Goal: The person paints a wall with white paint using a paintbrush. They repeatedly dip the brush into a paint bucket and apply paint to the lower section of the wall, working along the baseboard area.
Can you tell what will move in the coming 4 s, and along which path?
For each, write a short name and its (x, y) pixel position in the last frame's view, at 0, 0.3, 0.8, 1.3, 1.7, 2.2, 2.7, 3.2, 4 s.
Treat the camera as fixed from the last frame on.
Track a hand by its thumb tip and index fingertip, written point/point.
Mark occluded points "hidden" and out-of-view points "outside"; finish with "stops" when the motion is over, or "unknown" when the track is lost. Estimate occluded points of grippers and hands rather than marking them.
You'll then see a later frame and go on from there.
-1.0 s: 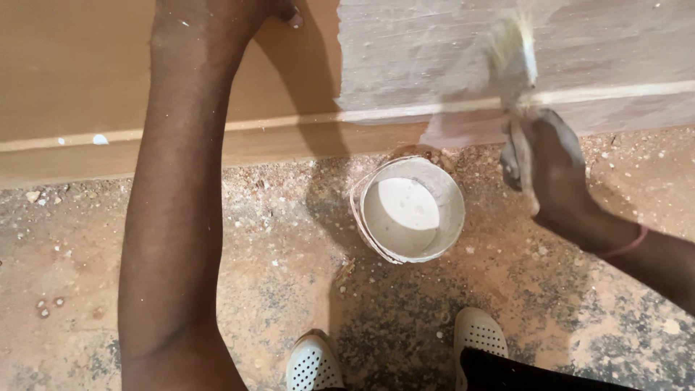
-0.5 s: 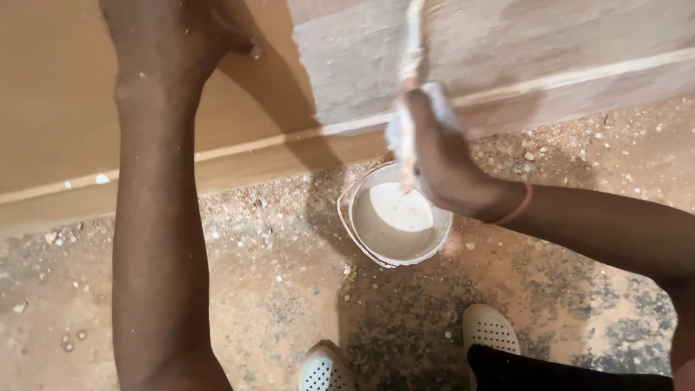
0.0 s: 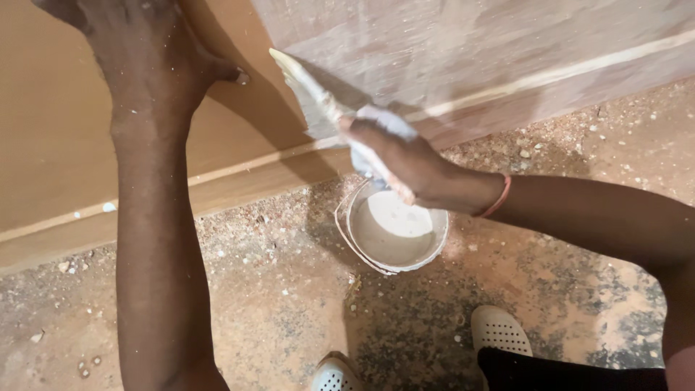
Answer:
paintbrush with pale bristles: (339, 117) (419, 85) (469, 73) (382, 104) (376, 94) (359, 134) (406, 83) (502, 90) (347, 138)
right hand: (349, 126)/(347, 138) (434, 93)/(428, 103) (470, 85)/(463, 103) (392, 117)/(386, 135) (384, 92)/(373, 113) (373, 137)/(366, 156) (423, 93)/(412, 111) (497, 111)/(489, 121) (361, 144)/(351, 151)

